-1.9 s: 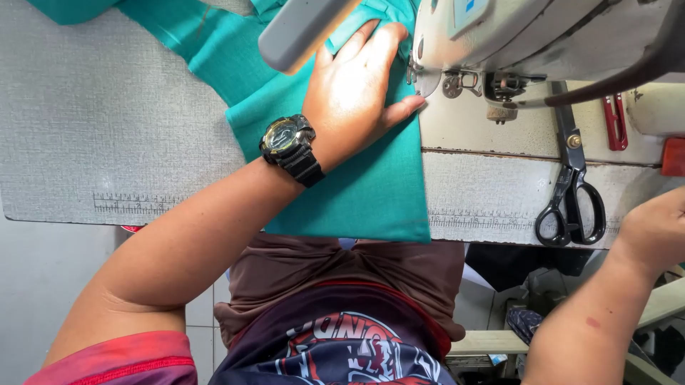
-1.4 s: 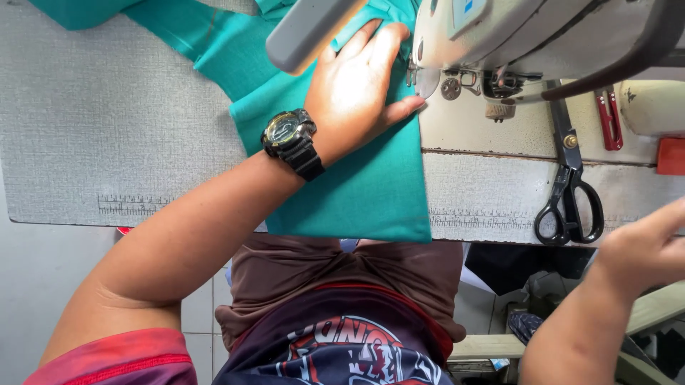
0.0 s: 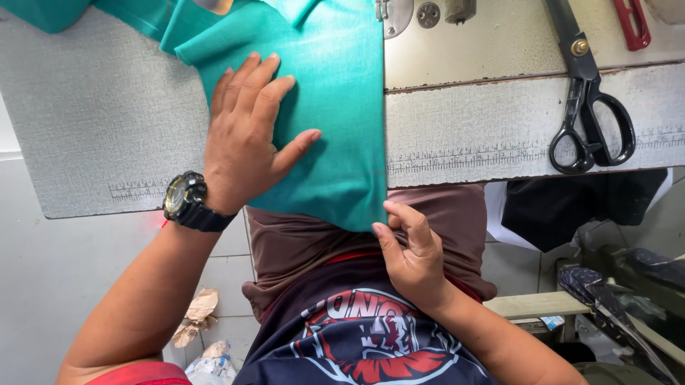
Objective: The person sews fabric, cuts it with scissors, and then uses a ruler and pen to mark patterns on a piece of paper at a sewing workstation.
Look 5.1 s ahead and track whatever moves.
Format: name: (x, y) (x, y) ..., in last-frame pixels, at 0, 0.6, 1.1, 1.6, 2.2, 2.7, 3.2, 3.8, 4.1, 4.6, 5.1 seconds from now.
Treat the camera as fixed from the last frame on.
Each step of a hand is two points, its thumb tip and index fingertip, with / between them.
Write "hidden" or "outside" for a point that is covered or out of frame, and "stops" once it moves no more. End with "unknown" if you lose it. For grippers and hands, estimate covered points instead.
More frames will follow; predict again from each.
teal fabric garment: (305, 96) (290, 94) (281, 85) (276, 68) (278, 68) (276, 81) (278, 73) (275, 73) (288, 85) (286, 82) (273, 67)
left hand: (320, 132)/(291, 85) (381, 157)/(385, 133) (381, 164)/(387, 149) (380, 106)/(385, 84) (369, 135)/(372, 126) (365, 78)/(367, 67) (367, 76)/(366, 53) (356, 139)/(357, 108) (331, 148)/(323, 123) (382, 151)/(385, 124) (378, 138)/(383, 109)
right hand: (379, 231)/(390, 208) (386, 220)/(388, 190) (382, 198)/(382, 186) (380, 139)/(382, 129) (379, 137)/(381, 128) (377, 78)/(379, 65) (379, 66)/(380, 55) (426, 155)/(427, 145) (395, 203)/(409, 196) (391, 203)/(390, 184) (373, 181)/(379, 166)

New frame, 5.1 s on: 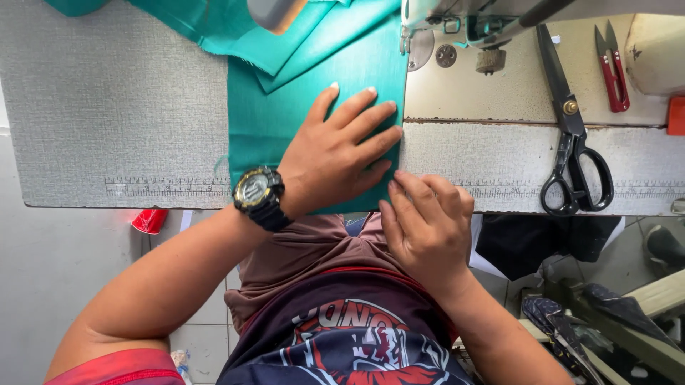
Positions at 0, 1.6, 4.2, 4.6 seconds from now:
teal fabric garment: (300, 80) (271, 36) outside (161, 28)
left hand: (390, 159)/(398, 133) (396, 101)/(391, 45) (205, 78)/(164, 65) (303, 175)/(259, 121)
right hand: (383, 200)/(389, 186) (387, 123)/(398, 109) unknown

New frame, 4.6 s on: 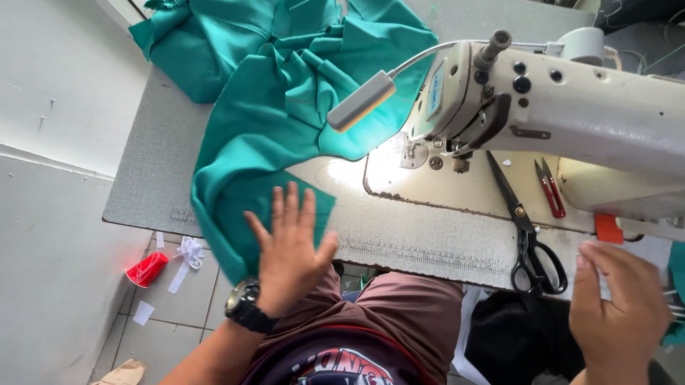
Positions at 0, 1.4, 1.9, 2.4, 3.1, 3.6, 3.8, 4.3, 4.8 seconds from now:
teal fabric garment: (273, 123) (311, 108) stops
left hand: (333, 233)/(307, 189) (344, 236)/(337, 196) stops
right hand: (585, 256)/(588, 244) outside outside outside outside outside outside outside outside

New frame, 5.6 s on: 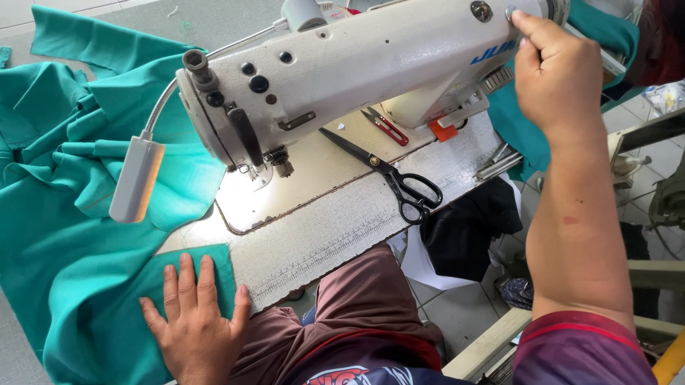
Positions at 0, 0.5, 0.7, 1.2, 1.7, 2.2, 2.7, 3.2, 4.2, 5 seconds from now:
small metal bobbin: hidden hidden hidden (568, 79) (545, 51) (517, 18) (512, 15) stops
right hand: (525, 39)/(516, 12) (520, 47)/(515, 17) (569, 41)/(563, 28) (583, 71)/(573, 59) (556, 29)/(557, 25) (514, 25)/(521, 27) (506, 11)/(521, 20) outside (510, 21)/(511, 10) outside/(520, 2)

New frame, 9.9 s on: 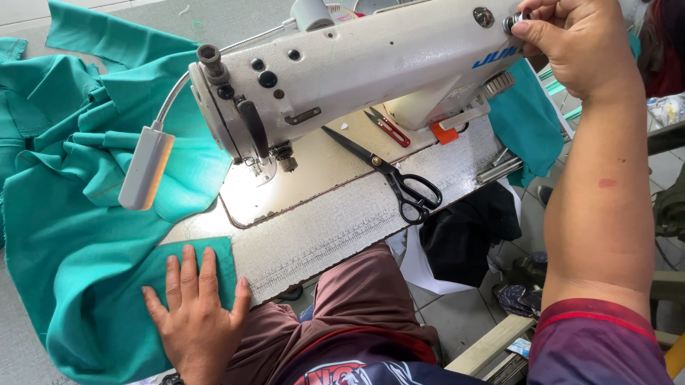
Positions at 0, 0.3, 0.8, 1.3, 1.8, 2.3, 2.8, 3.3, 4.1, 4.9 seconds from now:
teal fabric garment: (101, 201) (101, 201) (101, 201) (101, 201) (101, 201) (101, 201) (101, 201) (127, 260) (149, 289) (156, 252)
left hand: (242, 280)/(207, 253) (241, 280)/(207, 252) (243, 279)/(209, 252) (243, 276)/(210, 249) (242, 275)/(209, 249) (242, 278)/(210, 250) (245, 278)/(212, 250) (248, 280)/(215, 253) (275, 357)/(277, 354) (197, 336)/(196, 328)
right hand: (514, 26)/(518, 15) (512, 33)/(517, 14) (502, 117)/(496, 125) (537, 50)/(540, 39) (524, 18)/(527, 21) (425, 155)/(419, 157) (335, 201)/(351, 164) (367, 175)/(367, 173) (296, 339)/(286, 336) (413, 189)/(401, 163)

